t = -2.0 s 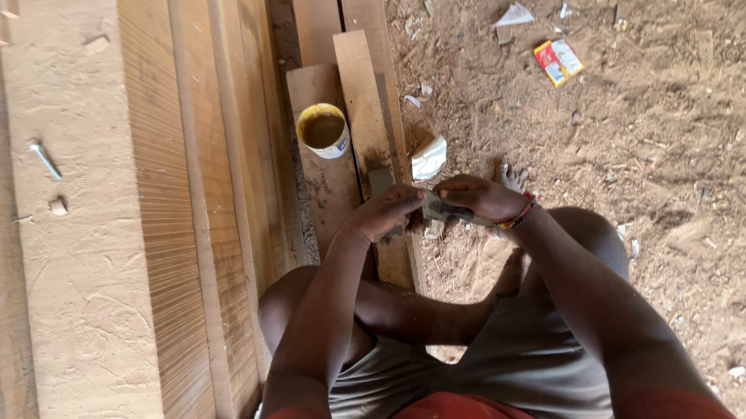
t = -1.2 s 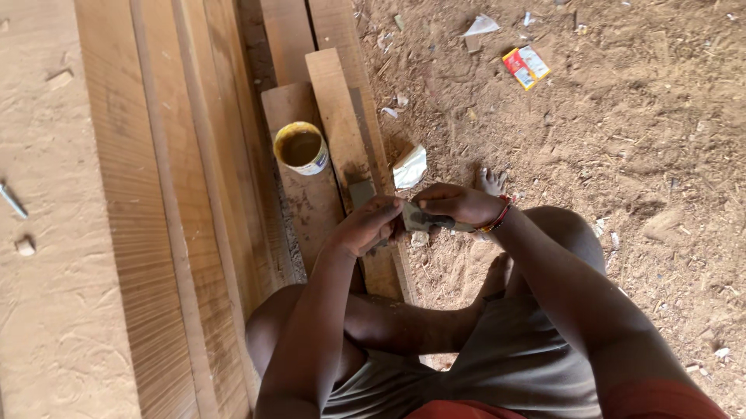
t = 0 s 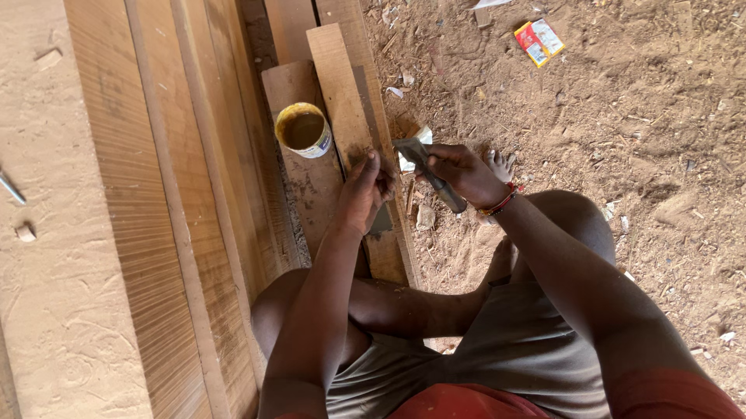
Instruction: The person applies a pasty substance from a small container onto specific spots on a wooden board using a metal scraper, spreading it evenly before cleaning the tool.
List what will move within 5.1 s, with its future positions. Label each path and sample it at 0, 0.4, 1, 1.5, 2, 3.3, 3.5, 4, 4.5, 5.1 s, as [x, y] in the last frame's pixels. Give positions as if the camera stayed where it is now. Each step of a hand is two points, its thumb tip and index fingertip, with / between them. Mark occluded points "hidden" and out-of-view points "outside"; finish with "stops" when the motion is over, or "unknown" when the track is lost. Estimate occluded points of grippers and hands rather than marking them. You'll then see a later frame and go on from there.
wide metal scraper with dark handle: [431, 176] [426, 170] [428, 171] [430, 167] [418, 171] [414, 179] stops
left hand: [370, 155]/[389, 175] [380, 162]/[397, 179] [383, 167]/[391, 185] [380, 163]/[391, 171] [365, 171]/[380, 167] [368, 171]/[377, 178] [367, 169]/[375, 176] [364, 169]/[373, 177] [368, 169]/[378, 179] [372, 163]/[376, 183]
right hand: [428, 163]/[415, 166] [414, 187]/[395, 161] [413, 190]/[396, 162] [421, 184]/[403, 154] [413, 188]/[399, 159] [409, 196]/[393, 169] [408, 196]/[392, 169] [406, 198]/[391, 170] stops

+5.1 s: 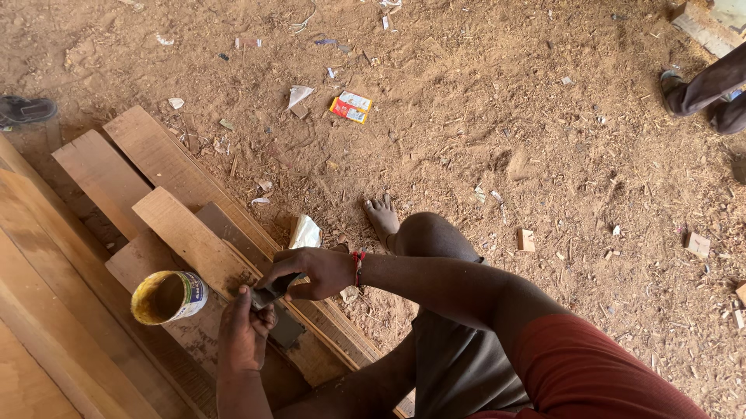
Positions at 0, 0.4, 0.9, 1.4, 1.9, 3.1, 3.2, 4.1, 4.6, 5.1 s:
wide metal scraper with dark handle: [290, 276] [290, 277] [291, 277] [292, 276] [297, 276] [299, 265] [300, 265] [311, 269] [298, 271] [288, 278]
left hand: [244, 287]/[262, 298] [246, 288]/[261, 297] [248, 287]/[263, 295] [248, 287]/[263, 291] [243, 289]/[261, 294] [260, 289]/[270, 285] [261, 288]/[270, 287] [277, 287]/[284, 282] [275, 277]/[289, 283] [248, 294]/[261, 295]
right hand: [288, 298]/[262, 288] [289, 298]/[262, 289] [287, 298]/[262, 288] [289, 296]/[263, 288] [288, 296]/[262, 285] [291, 285]/[264, 276] [292, 285]/[264, 275] [319, 300]/[290, 289] [296, 297]/[269, 282] [303, 283]/[296, 273]

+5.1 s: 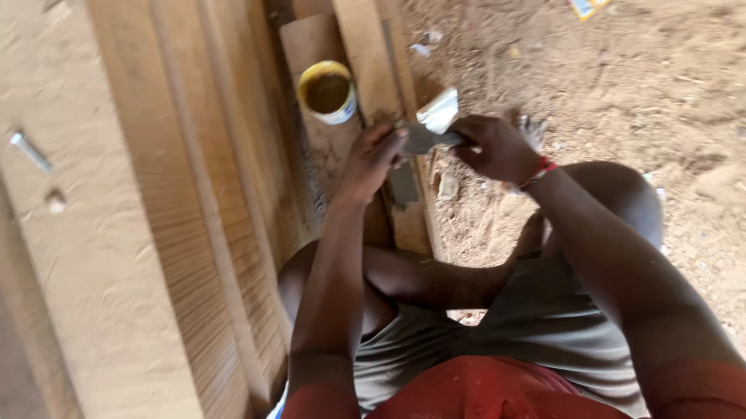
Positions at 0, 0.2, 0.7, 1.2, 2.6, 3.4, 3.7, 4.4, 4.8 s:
wide metal scraper with dark handle: [445, 139] [446, 135] [442, 130] [440, 129] [439, 134] [438, 126] [434, 129] [437, 129] [438, 124]
left hand: [405, 131]/[411, 139] [395, 126]/[401, 136] [390, 124]/[399, 128] [389, 125]/[394, 121] [387, 121]/[389, 112] [377, 118]/[375, 116] [375, 115]/[370, 116] [382, 116]/[374, 116] [384, 117]/[378, 116]
right hand: [454, 153]/[452, 138] [454, 144]/[457, 140] [455, 140]/[461, 135] [455, 142]/[462, 134] [453, 145]/[457, 138] [455, 138]/[462, 129] stops

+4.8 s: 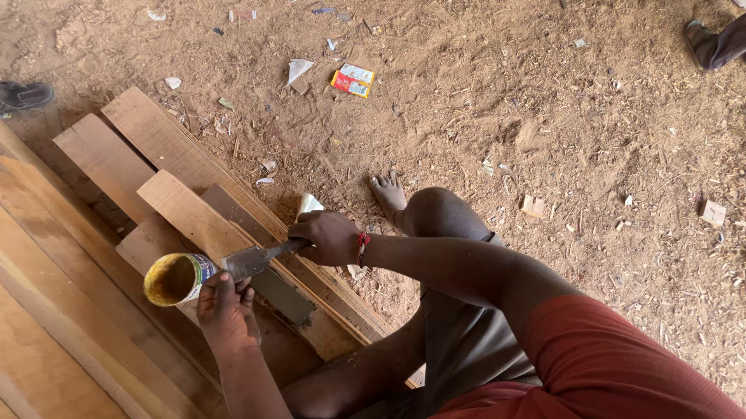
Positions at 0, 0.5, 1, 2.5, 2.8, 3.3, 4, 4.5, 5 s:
wide metal scraper with dark handle: [275, 250] [274, 256] [276, 259] [278, 265] [277, 270] [279, 264] [276, 261] [272, 257] [273, 254]
right hand: [297, 251]/[297, 244] [295, 260]/[295, 247] [294, 260]/[294, 249] [299, 269]/[299, 257] [299, 271]/[299, 260] [299, 267]/[297, 256] [297, 268]/[300, 255] [294, 265]/[298, 251] [296, 261]/[300, 248]

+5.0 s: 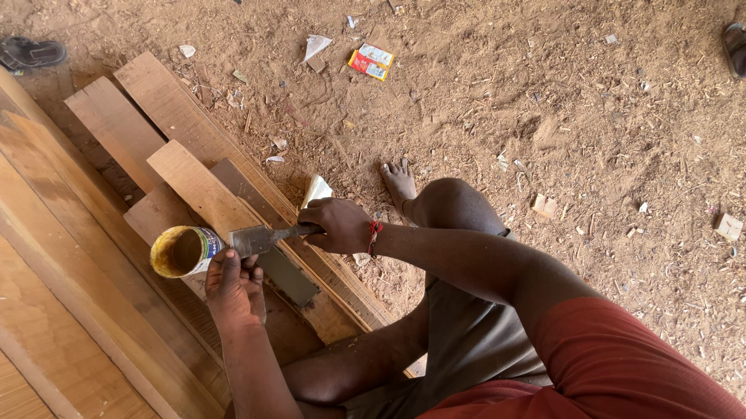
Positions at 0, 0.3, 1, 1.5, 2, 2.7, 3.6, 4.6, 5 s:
wide metal scraper with dark handle: [282, 234] [283, 230] [284, 229] [287, 239] [302, 251] [285, 239] [314, 233] [313, 236] [312, 239]
left hand: [231, 249]/[229, 250] [232, 249]/[230, 251] [232, 249]/[232, 250] [228, 253]/[226, 255] [237, 236]/[234, 226] [233, 245]/[231, 245] [263, 242]/[266, 238] [260, 245]/[262, 243] [261, 244]/[259, 246]
right hand: [305, 242]/[309, 229] [306, 237]/[309, 228] [307, 237]/[308, 226] [307, 247]/[307, 233] [313, 244]/[309, 236] [308, 240]/[307, 226] [333, 239]/[327, 227] [329, 243]/[328, 234] [330, 246]/[328, 235]

